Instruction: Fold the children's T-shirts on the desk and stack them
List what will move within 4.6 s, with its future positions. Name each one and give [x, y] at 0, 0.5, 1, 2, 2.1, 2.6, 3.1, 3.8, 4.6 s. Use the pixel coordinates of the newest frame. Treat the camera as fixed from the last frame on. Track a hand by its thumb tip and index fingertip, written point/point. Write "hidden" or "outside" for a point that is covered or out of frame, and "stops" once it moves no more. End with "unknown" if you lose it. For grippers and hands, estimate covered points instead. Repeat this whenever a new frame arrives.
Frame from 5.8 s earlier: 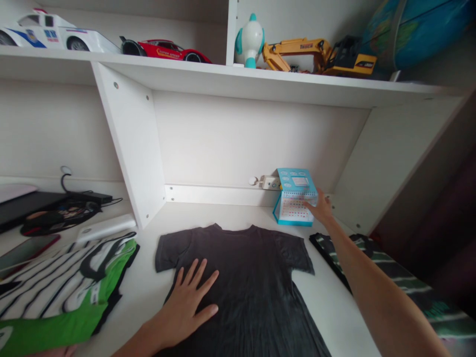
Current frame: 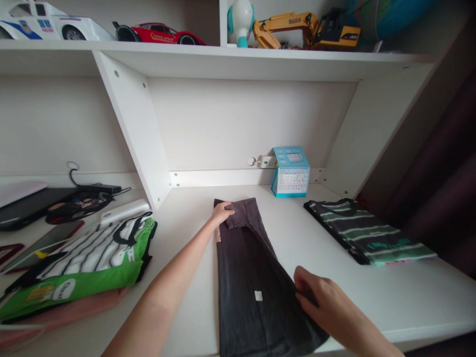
dark grey printed T-shirt: [251, 266] [247, 265] [242, 259] [243, 263] [243, 267] [245, 269] [253, 280] [242, 246] [242, 239]
left hand: [234, 212]/[232, 203] [230, 214]/[231, 203] [260, 221]/[256, 208] [242, 215]/[238, 205] [249, 221]/[243, 207] outside/[257, 337] [236, 333]/[257, 311] [220, 219]/[219, 221] [222, 210]/[223, 207]
right hand: [303, 296]/[299, 297] [271, 289]/[260, 273] [257, 298]/[254, 263] [274, 320]/[259, 293] [272, 335]/[260, 293] outside/[264, 304] unknown

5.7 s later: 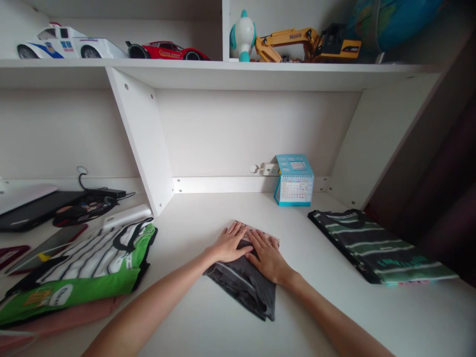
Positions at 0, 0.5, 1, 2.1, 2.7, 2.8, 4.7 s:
dark grey printed T-shirt: [245, 270] [245, 254] [241, 259] [256, 269] [269, 269] [273, 271] [361, 210]
left hand: [252, 248]/[248, 228] [256, 241]/[260, 229] [243, 248]/[240, 226] [220, 269]/[222, 251] [246, 277]/[246, 262] [253, 279]/[253, 266] [164, 266]/[168, 249]
right hand: [247, 253]/[250, 234] [243, 269]/[256, 246] [248, 265]/[254, 242] [285, 261]/[287, 258] [292, 257]/[292, 256] [295, 259]/[294, 257] unknown

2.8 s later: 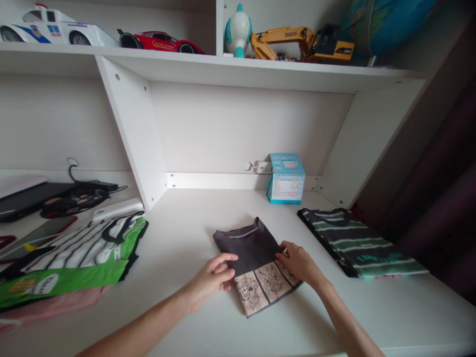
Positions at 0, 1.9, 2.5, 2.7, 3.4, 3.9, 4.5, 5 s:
dark grey printed T-shirt: [254, 264] [345, 219] stops
blue desk calendar: [286, 181] [286, 181] [286, 181] [286, 181] [284, 180] [285, 181] [286, 182] [296, 179]
left hand: [238, 271]/[239, 259] [151, 258]/[157, 242] [163, 262]/[170, 249] [175, 262]/[184, 251] [193, 247]/[201, 246] [192, 247]/[199, 248] [194, 250]/[201, 250] [194, 252]/[201, 249]

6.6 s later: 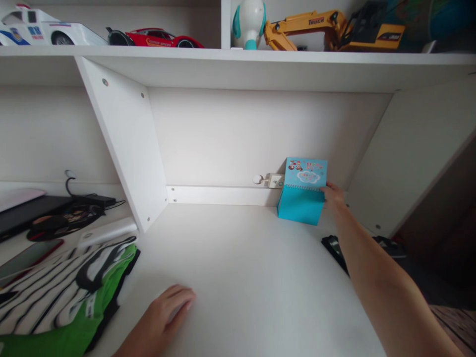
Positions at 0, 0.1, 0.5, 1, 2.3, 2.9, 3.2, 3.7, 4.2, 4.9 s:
white shirt with black stripes: [56, 288] [56, 288] [56, 288] [56, 288] [56, 288] [56, 288] [56, 288] [62, 283] [68, 280] [248, 294]
left hand: [190, 304]/[198, 306] [191, 303]/[198, 306] [192, 303]/[199, 306] [193, 308]/[200, 309] [194, 313]/[203, 316] [191, 314]/[203, 306] [134, 286]/[143, 268] unknown

